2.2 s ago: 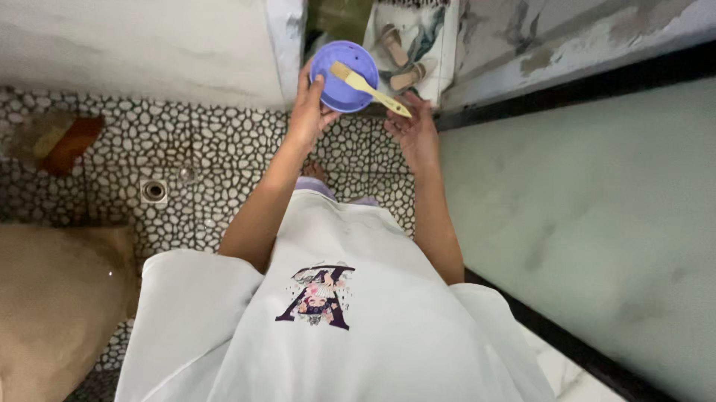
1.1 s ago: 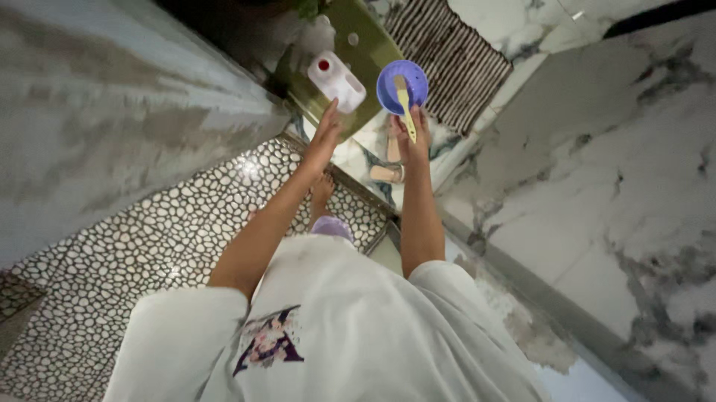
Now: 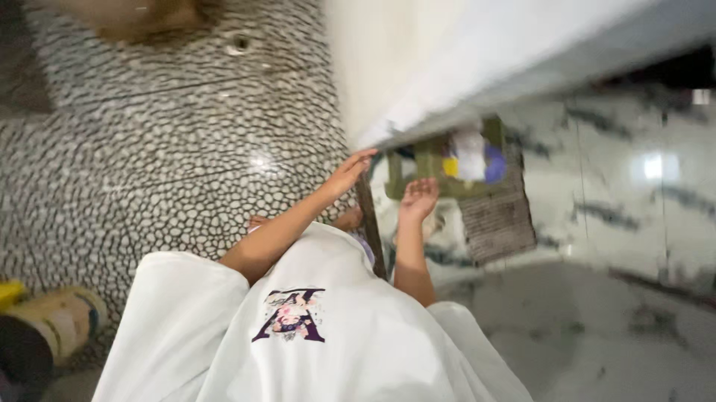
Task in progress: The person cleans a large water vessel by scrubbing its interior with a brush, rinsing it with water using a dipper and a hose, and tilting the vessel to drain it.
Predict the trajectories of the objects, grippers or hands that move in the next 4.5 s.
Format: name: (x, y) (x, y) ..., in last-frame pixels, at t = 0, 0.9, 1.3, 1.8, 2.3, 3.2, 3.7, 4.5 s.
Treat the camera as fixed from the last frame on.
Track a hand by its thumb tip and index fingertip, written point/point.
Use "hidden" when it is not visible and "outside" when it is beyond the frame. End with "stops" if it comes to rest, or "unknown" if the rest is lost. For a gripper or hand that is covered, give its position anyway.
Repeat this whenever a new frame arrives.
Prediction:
pink water dipper: hidden hidden hidden outside outside outside (342, 55) outside
left hand: (369, 164)/(377, 153) (320, 1)/outside (338, 10)/(327, 5) (375, 46)/(361, 46) (411, 79)/(397, 75) (362, 69)/(366, 53) (357, 87)/(325, 72) (375, 86)/(353, 100)
right hand: (438, 181)/(433, 179) outside outside outside/(360, 1) (393, 30)/(392, 27) (448, 39)/(450, 37) (356, 71)/(346, 73) (428, 29)/(425, 44)

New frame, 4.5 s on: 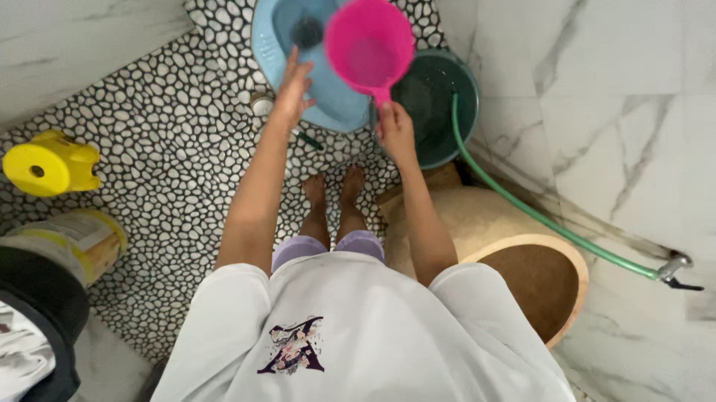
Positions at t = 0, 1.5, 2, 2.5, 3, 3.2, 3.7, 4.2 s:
pink water dipper: (369, 48) outside stops
white scrub brush with dark green grip: (293, 130) (354, 79) (411, 165) (397, 133) (332, 204) (380, 185) (371, 145) (392, 106)
left hand: (311, 68)/(296, 50) (305, 129)/(302, 105) (360, 118)/(361, 81) (297, 131)/(296, 93) (315, 140)/(324, 109) (315, 154)/(326, 125) (298, 119)/(305, 87) (300, 101)/(307, 65)
right hand: (382, 107)/(372, 112) (350, 130)/(362, 118) (407, 188)/(420, 182) (395, 144)/(402, 142) (329, 219)/(345, 209) (374, 198)/(387, 193) (365, 173)/(380, 160) (388, 132)/(402, 118)

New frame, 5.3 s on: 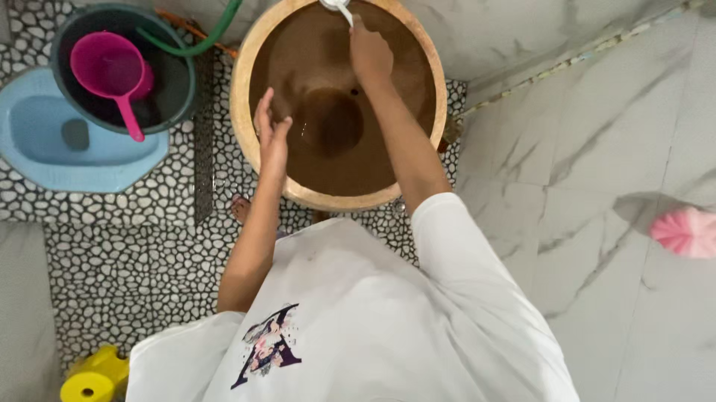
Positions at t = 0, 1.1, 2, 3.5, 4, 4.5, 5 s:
white scrub brush with dark green grip: (346, 13) (432, 74) (441, 150) (352, 152) (407, 162) (351, 136) (348, 98)
left hand: (288, 121)/(269, 90) (309, 141)/(298, 111) (324, 153)/(317, 126) (312, 152)/(304, 124) (294, 143)/(282, 118) (284, 148)/(271, 125) (285, 151)/(271, 129)
right hand: (356, 33)/(358, 21) (435, 93)/(443, 84) (447, 171)/(451, 163) (367, 179)/(373, 166) (409, 183)/(416, 171) (363, 158)/(369, 140) (355, 106)/(358, 92)

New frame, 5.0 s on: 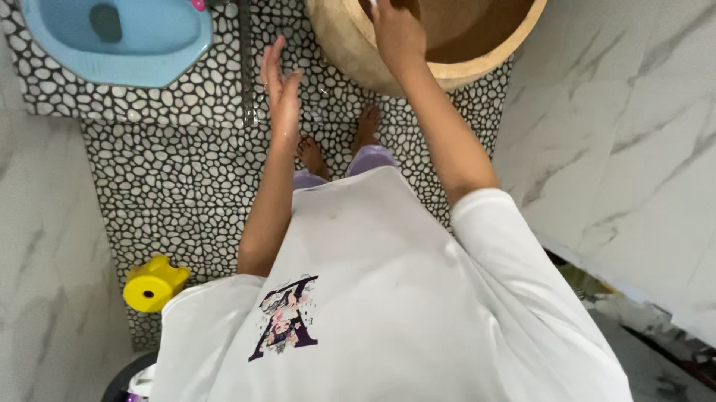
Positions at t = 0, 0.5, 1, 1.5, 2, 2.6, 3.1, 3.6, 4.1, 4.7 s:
white scrub brush with dark green grip: (371, 4) (333, 7) (415, 61) (421, 108) (431, 174) (429, 180) (416, 179) (413, 165) (402, 155) (409, 143)
left hand: (297, 72)/(280, 42) (287, 75)/(268, 45) (260, 123)/(240, 94) (282, 178)/(269, 151) (292, 248)/(298, 224) (299, 254)/(310, 237) (292, 254)/(302, 234) (289, 245)/(297, 225) (289, 243)/(296, 222) (290, 241)/(297, 219)
right hand: (380, 15)/outside (347, 32)/(350, 12) (424, 78)/(409, 85) (423, 111)/(430, 122) (427, 200)/(431, 189) (421, 214)/(426, 202) (413, 207)/(418, 200) (410, 193)/(416, 194) (399, 176)/(402, 181) (409, 182)/(412, 170)

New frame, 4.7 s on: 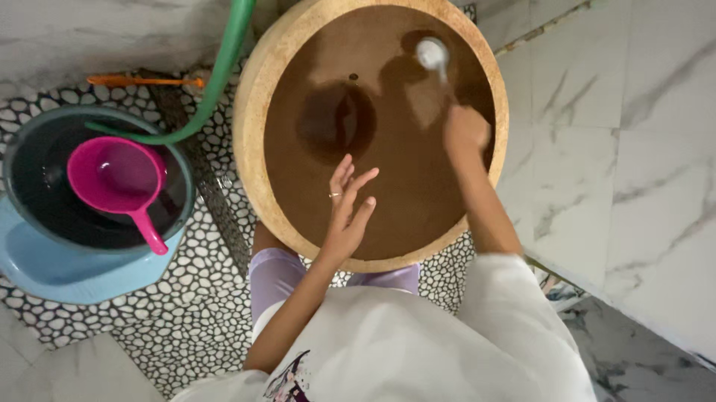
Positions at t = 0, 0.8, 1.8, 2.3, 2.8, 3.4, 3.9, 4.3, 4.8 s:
white scrub brush with dark green grip: (442, 76) (372, 25) (413, 13) (426, 17) (375, 37) (343, 85) (437, 169) (419, 176) (434, 187)
left hand: (372, 201)/(374, 176) (373, 188)/(371, 161) (375, 176)/(370, 149) (370, 180)/(366, 154) (374, 193)/(372, 165) (352, 203)/(350, 176) (338, 221)/(342, 197) (329, 244)/(335, 220) (330, 247)/(335, 224)
right hand: (454, 117)/(452, 104) (386, 51)/(399, 63) (436, 59)/(427, 47) (457, 67)/(448, 44) (406, 67)/(406, 67) (358, 104)/(355, 91) (417, 188)/(416, 191) (410, 187)/(407, 188) (429, 208)/(425, 204)

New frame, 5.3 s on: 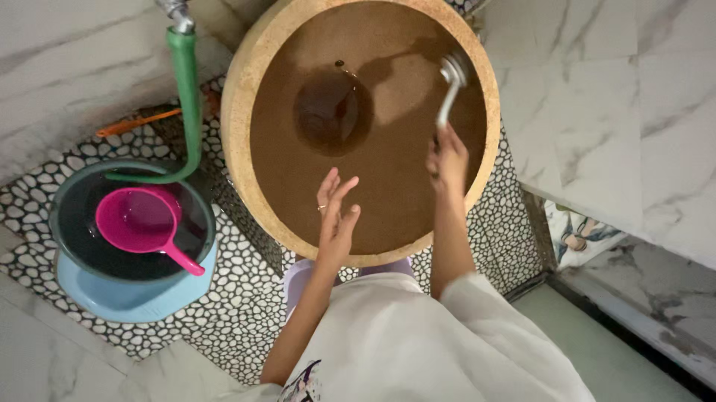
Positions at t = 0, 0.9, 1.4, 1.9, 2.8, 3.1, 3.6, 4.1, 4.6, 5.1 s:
white scrub brush with dark green grip: (446, 106) (431, 38) (441, 21) (439, 4) outside outside outside (327, 18) (318, 50) outside
left hand: (358, 207)/(356, 180) (378, 184)/(373, 159) (398, 157)/(385, 132) (404, 149)/(394, 124) (413, 137)/(402, 114) (408, 142)/(397, 119) (411, 151)/(400, 127) (400, 152)/(387, 129) (395, 158)/(382, 135) (372, 157)/(357, 134)
right hand: (442, 137)/(439, 128) (432, 58)/(428, 55) (451, 41)/(444, 36) (457, 31)/(446, 21) (384, 0)/(375, 8) (391, 4)/outside (347, 19)/(358, 27) (339, 35)/(340, 35) (338, 55)/(336, 48) outside

